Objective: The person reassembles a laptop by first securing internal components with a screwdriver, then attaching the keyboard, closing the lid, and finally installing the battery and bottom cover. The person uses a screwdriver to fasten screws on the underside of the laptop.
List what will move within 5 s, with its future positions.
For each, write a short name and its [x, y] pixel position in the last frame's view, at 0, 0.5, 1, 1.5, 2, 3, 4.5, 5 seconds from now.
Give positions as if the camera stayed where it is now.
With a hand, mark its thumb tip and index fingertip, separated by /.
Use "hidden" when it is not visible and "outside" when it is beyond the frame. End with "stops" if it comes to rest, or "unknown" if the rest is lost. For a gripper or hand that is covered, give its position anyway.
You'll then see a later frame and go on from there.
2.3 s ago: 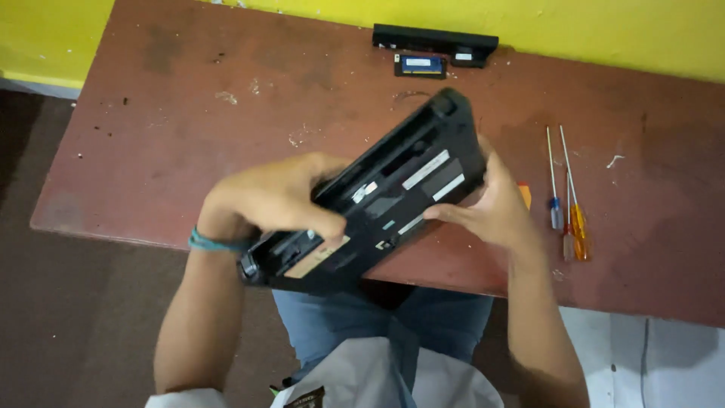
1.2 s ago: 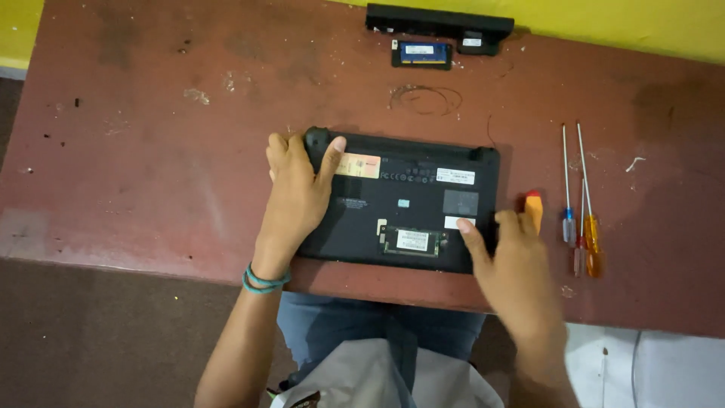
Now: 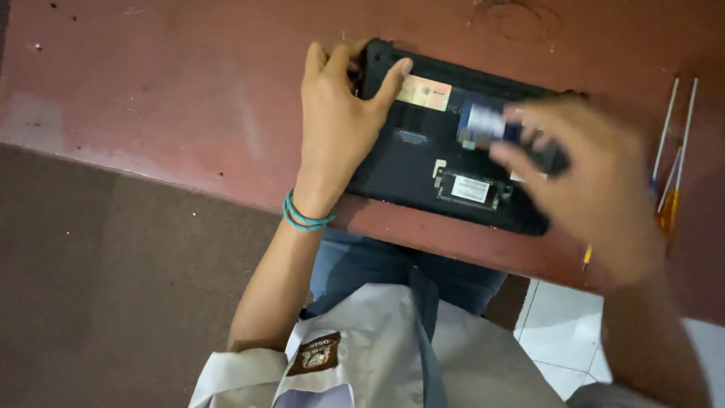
blue RAM module: [489, 124] [479, 182] [477, 185] [475, 186] [473, 186] [472, 185] [476, 194] [476, 194]
left hand: [404, 68]/[376, 46] [465, 168]/[467, 160] [464, 169]/[469, 157] [465, 170]/[468, 153] [464, 169]/[467, 164] [465, 214]/[461, 173] [454, 228]/[458, 215] outside
right hand: [496, 152]/[507, 116] [484, 196]/[497, 172] [501, 184]/[494, 175] [506, 181]/[494, 175] [504, 179]/[491, 174] [508, 205]/[489, 175] [594, 196]/[621, 177] [605, 203]/[613, 180]

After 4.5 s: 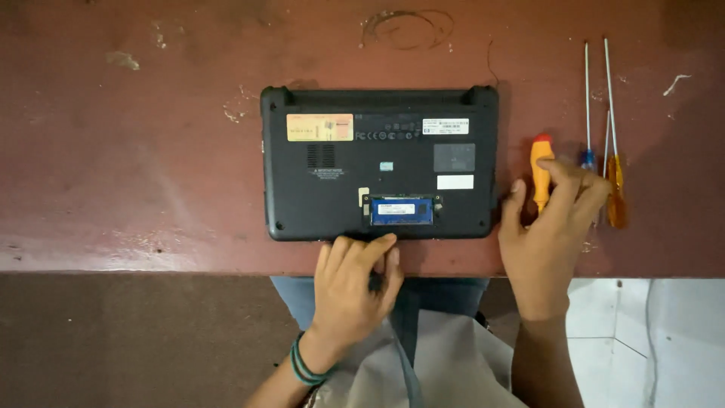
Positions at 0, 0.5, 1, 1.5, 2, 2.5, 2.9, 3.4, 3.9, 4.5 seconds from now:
small black memory cover: hidden outside outside [412, 209] [406, 215] [401, 216] [404, 213] [404, 212] [404, 209] [406, 206]
left hand: [394, 252]/[393, 238] outside [402, 4]/outside [404, 230]/[402, 189] [399, 227]/[405, 195] [351, 212]/[376, 201] [385, 227]/[379, 205] [391, 240]/[383, 206] [384, 240]/[380, 210] [382, 242]/[396, 203]
right hand: [525, 187]/[542, 165] [534, 194]/[535, 170] [532, 192]/[533, 170] [531, 195]/[527, 177] [435, 209]/[425, 190] [436, 209]/[429, 190] [437, 225]/[427, 191] [449, 239]/[441, 206] [419, 242]/[437, 202] [440, 241]/[460, 199]

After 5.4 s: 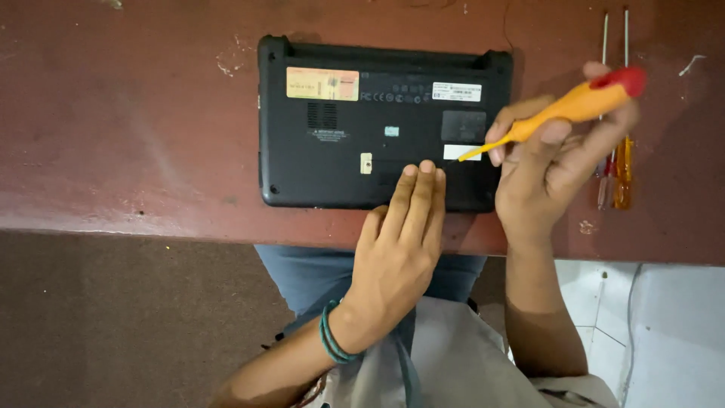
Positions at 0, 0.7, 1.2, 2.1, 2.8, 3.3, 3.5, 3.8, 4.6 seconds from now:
orange screwdriver with red cap: [555, 116] [547, 133] [547, 137] [511, 171] [482, 163] [488, 157] [486, 149] [496, 158] [509, 156]
left hand: [421, 215]/[439, 175] [437, 203]/[442, 200] [445, 198]/[436, 215] [429, 212]/[445, 199] [428, 212]/[447, 190] [434, 213]/[453, 173] [435, 211]/[449, 179] [443, 197]/[441, 201] [432, 210]/[442, 195]
right hand: [556, 124]/[581, 87] [542, 143]/[565, 103] [543, 150]/[577, 97] [505, 186]/[550, 165] [476, 176]/[512, 153] [469, 167]/[521, 147] [510, 159]/[524, 136] [466, 173]/[524, 147] [472, 160]/[540, 139]

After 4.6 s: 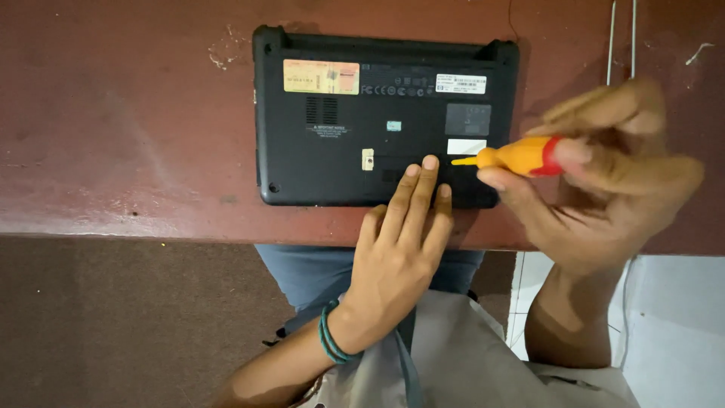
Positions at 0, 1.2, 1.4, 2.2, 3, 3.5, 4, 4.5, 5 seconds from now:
orange screwdriver with red cap: [517, 158] [513, 159] [517, 158] [438, 134] [390, 161] [381, 158] [377, 157] [384, 149] [396, 159]
left hand: [434, 210]/[444, 195] [435, 211]/[447, 195] [432, 214]/[450, 196] [430, 211]/[450, 190] [405, 210]/[430, 204] [431, 215]/[447, 182] [428, 209]/[435, 176] [364, 179]/[358, 143] [369, 170]/[357, 164]
right hand: [477, 160]/[552, 142] [476, 169]/[530, 141] [510, 171]/[555, 138] [420, 147]/[485, 62] [384, 169]/[371, 141] [367, 187]/[386, 147] [406, 163]/[371, 130] [404, 149]/[378, 126] [384, 182]/[422, 155]

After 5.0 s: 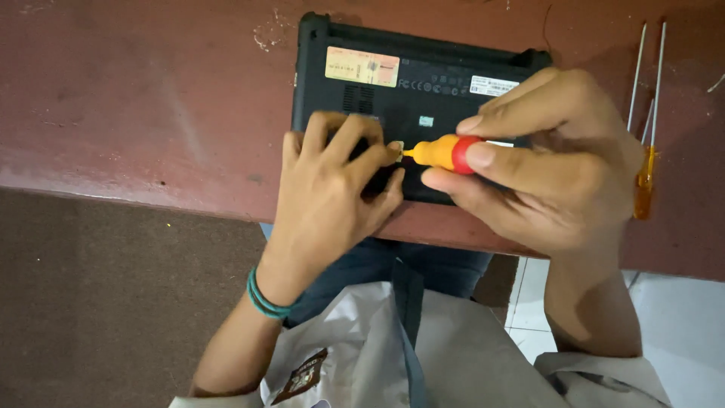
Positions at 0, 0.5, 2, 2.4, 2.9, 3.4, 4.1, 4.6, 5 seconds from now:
orange screwdriver with red cap: [441, 153] [434, 163] [465, 156] [481, 179] [466, 192] [440, 236] [646, 58] [609, 64] [570, 88]
left hand: [401, 166]/[390, 159] [387, 159]/[384, 152] [431, 165]/[417, 144] [439, 179]/[453, 119] [413, 167]/[434, 107] [406, 159]/[409, 160] [368, 113]/[384, 89] [404, 178]/[396, 158] [437, 212]/[443, 170]
right hand: [423, 175]/[470, 150] [424, 174]/[444, 151] [406, 176]/[467, 108] [400, 188]/[430, 153] [390, 177]/[420, 118] [402, 174]/[410, 102] [612, 109]/[595, 79] [583, 93]/[675, 49] [558, 105]/[610, 46]

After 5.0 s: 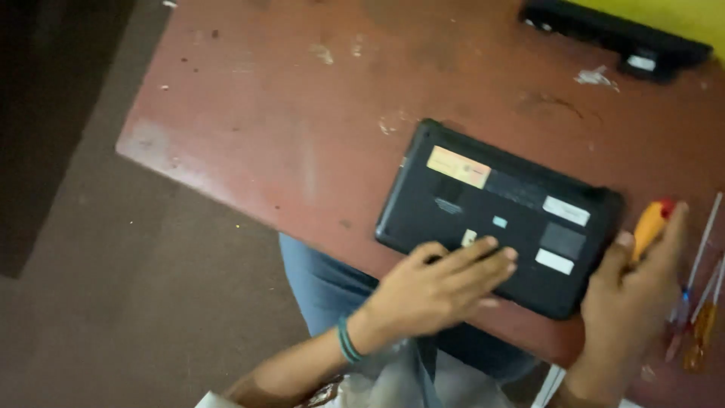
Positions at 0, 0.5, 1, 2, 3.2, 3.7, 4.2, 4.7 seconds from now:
long black laptop battery: [615, 37] [615, 37] [615, 37] [556, 114] [527, 156] [523, 162] [519, 161] [512, 159]
left hand: [497, 298]/[513, 265] [483, 310]/[522, 289] [442, 116]/[428, 111] [494, 91]/[519, 70] [446, 148]/[476, 122] [438, 157]/[476, 137] [439, 159]/[471, 129] [460, 143]/[468, 132]
right hand: [629, 238]/[687, 206] [627, 243]/[683, 210] [694, 147]/[707, 114] [598, 145]/[601, 119] [591, 167]/[578, 151] [588, 164]/[568, 159] [600, 153]/[576, 168] [554, 175]/[560, 158]

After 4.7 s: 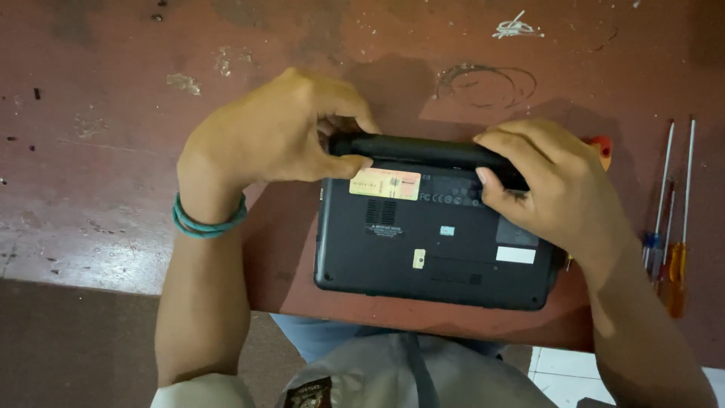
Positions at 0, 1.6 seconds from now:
left hand: [363, 162]/[368, 146] [349, 168]/[386, 137]
right hand: [481, 164]/[484, 142] [536, 187]/[506, 147]

